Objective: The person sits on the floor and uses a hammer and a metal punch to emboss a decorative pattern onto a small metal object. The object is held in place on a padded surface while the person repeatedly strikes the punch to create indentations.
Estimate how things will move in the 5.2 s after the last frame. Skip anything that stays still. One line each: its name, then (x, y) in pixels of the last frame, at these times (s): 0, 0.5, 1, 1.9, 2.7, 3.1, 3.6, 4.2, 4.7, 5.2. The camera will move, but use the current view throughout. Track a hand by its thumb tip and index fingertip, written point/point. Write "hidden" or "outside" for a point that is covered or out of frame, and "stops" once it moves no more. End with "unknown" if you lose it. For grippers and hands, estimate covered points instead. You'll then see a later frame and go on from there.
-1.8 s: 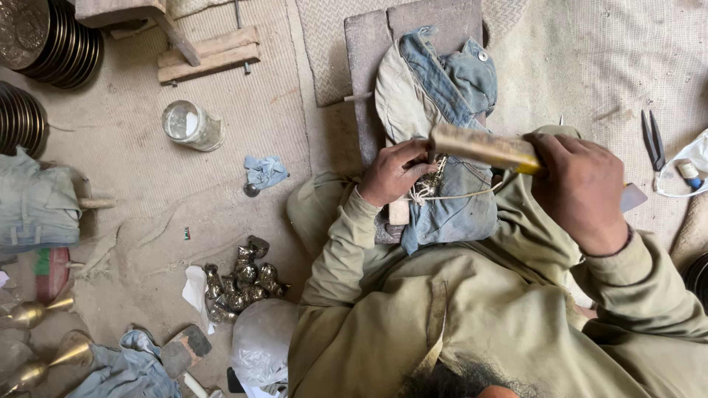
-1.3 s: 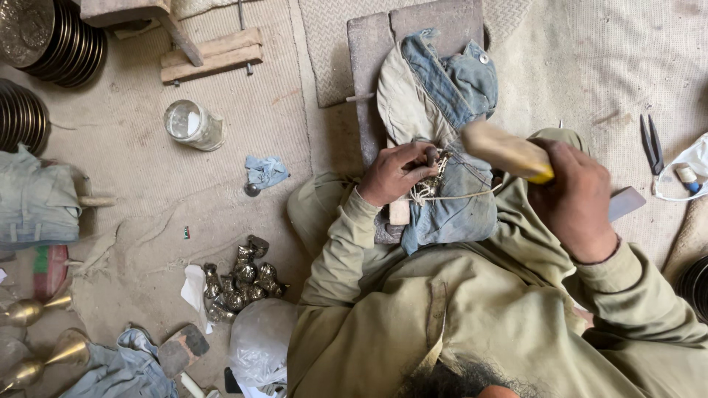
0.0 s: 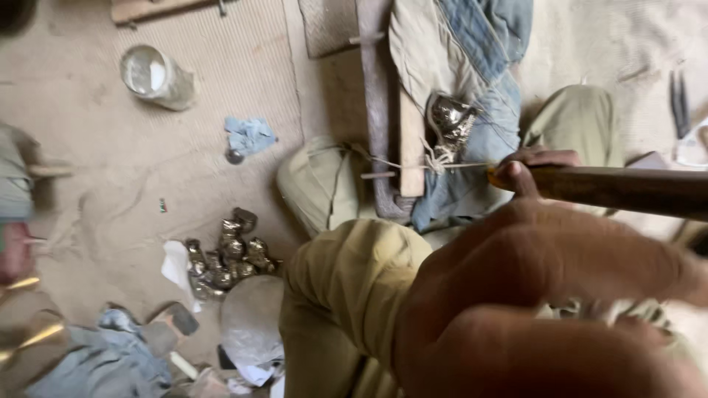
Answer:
wooden mallet bar with yellow end: (603, 188) (603, 152) (562, 89) (573, 88) (572, 84) (572, 80) (569, 91) (557, 86) (589, 137) (582, 127)
dark metal punch: hidden (466, 85) (471, 88) (487, 80) (490, 80) (463, 83) (458, 80) (470, 68) (501, 83) (514, 96)
left hand: (625, 327)/(594, 305) (492, 113)/(480, 86) (475, 103)/(476, 72) (484, 101)/(496, 63) (484, 103)/(498, 66) (474, 93)/(471, 67) (471, 93)/(463, 65) (477, 93)/(476, 64) (485, 113)/(515, 70) (493, 117)/(534, 81)
right hand: (513, 163)/(533, 160) (501, 152)/(517, 149) (555, 168)/(602, 108) (580, 148)/(621, 116) (585, 147)/(620, 109) (583, 139)/(614, 104) (595, 153)/(643, 111) (576, 147)/(609, 114) (548, 158)/(566, 157) (572, 145)/(589, 146)

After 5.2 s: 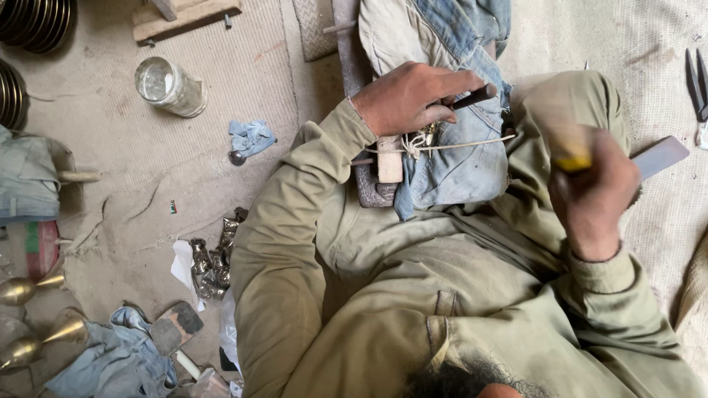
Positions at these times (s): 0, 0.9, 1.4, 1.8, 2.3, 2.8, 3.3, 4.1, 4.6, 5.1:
wooden mallet bar with yellow end: (562, 127) (557, 119) (537, 116) (546, 119) (588, 141) (626, 172) (550, 116) (549, 117) (572, 108) (534, 108)
dark metal punch: (471, 98) (471, 96) (474, 98) (475, 99) (471, 110) (472, 116) (479, 80) (492, 82) stops
left hand: (456, 121)/(486, 82) (453, 118)/(482, 82) (456, 119)/(487, 84) (455, 118)/(489, 86) (454, 125)/(485, 94) (456, 125)/(488, 103) (468, 109)/(490, 59) (473, 108)/(504, 67) (469, 103)/(499, 63) (467, 106)/(500, 64)
right hand: (555, 148)/(572, 147) (544, 149)/(561, 144) (549, 148)/(558, 139) (548, 146)/(562, 139) (554, 148)/(574, 144) (579, 149)/(599, 150) (534, 166)/(562, 125) (554, 166)/(571, 117) (559, 156)/(591, 116) (550, 161)/(564, 115)

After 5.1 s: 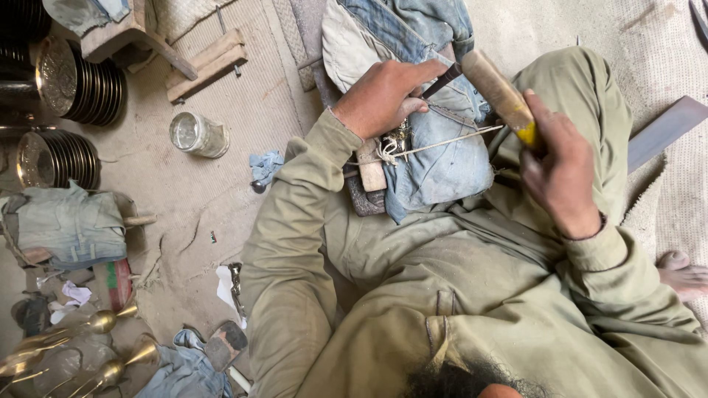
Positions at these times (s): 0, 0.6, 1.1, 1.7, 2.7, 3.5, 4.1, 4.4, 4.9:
wooden mallet bar with yellow end: (501, 99) (504, 96) (536, 108) (548, 109) (520, 148) (450, 55) (401, 52) (394, 42) (387, 46)
dark metal punch: (441, 82) (441, 84) (444, 92) (447, 97) (364, 99) (385, 89) (394, 90) (400, 81) (398, 85)
left hand: (428, 108)/(447, 65) (429, 111)/(449, 64) (430, 116)/(448, 76) (430, 120)/(455, 84) (379, 105)/(369, 92) (404, 98)/(385, 85) (414, 97)/(391, 75) stops
right hand: (528, 149)/(531, 102) (534, 145)/(537, 97) (533, 142)/(540, 120) (535, 145)/(550, 111) (450, 151)/(471, 122) (476, 91)/(469, 54) (467, 30)/(420, 18) (461, 28)/(410, 14) (453, 32)/(402, 9)

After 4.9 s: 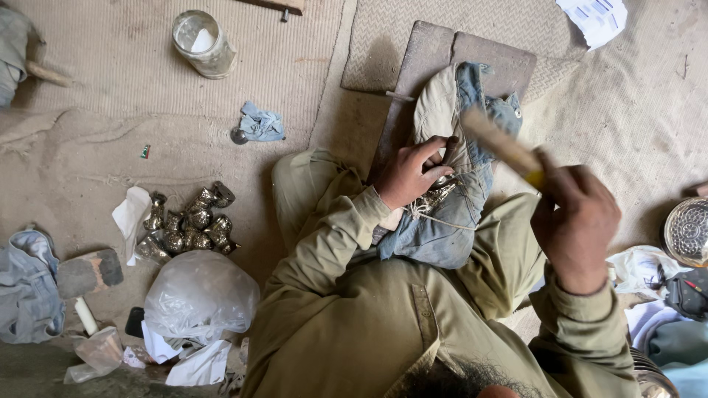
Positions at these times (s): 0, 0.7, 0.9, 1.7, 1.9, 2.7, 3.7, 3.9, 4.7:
wooden mallet bar with yellow end: (504, 149) (504, 147) (499, 149) (496, 151) (495, 150) (529, 134) (502, 153) (496, 158) (528, 152)

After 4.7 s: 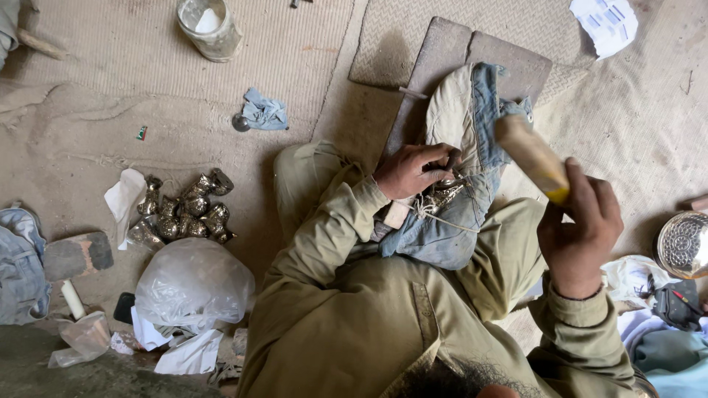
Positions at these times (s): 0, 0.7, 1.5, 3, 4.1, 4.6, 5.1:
wooden mallet bar with yellow end: (533, 159) (493, 170) (504, 169) (539, 162) (414, 139) (490, 129) (537, 199)
dark metal punch: (451, 161) (447, 166) (451, 161) (445, 160) (370, 99) (407, 142) (440, 166)
left hand: (452, 180)/(455, 158) (450, 180)/(454, 158) (451, 179)/(453, 158) (445, 177)/(445, 160) (397, 122)/(389, 103) (424, 153)/(418, 140) (452, 176)/(452, 162)
right hand: (561, 201)/(557, 163) (555, 200)/(552, 169) (551, 185)/(546, 162) (555, 201)/(548, 168) (440, 173)/(451, 161) (448, 177)/(472, 155) (477, 208)/(496, 200)

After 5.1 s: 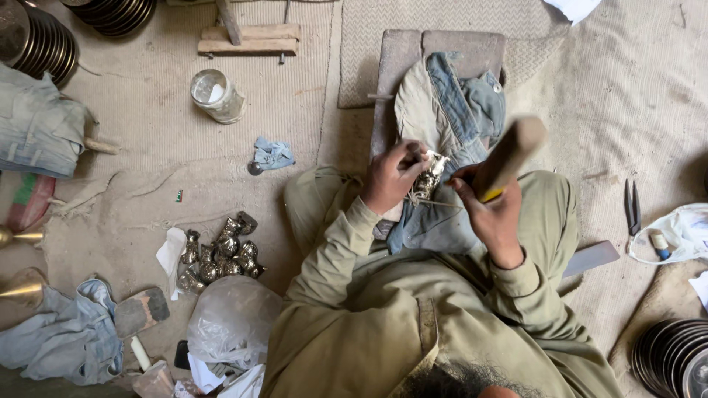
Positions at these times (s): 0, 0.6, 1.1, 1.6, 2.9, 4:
wooden mallet bar with yellow end: (508, 159) (491, 145) (477, 160) (482, 151) (470, 158) (465, 165)
dark metal punch: (413, 156) (435, 149) (433, 153) (431, 146) (425, 151) (422, 155)
left hand: (427, 162)/(423, 150) (439, 163)/(438, 141) (439, 162)/(434, 144) (434, 159)/(433, 138) (430, 162)/(426, 145) (431, 162)/(425, 149)
right hand: (455, 184)/(469, 171) (502, 190)/(518, 179) (519, 199)/(523, 190) (509, 196)/(519, 185) (513, 196)/(516, 190) (508, 201)/(512, 189)

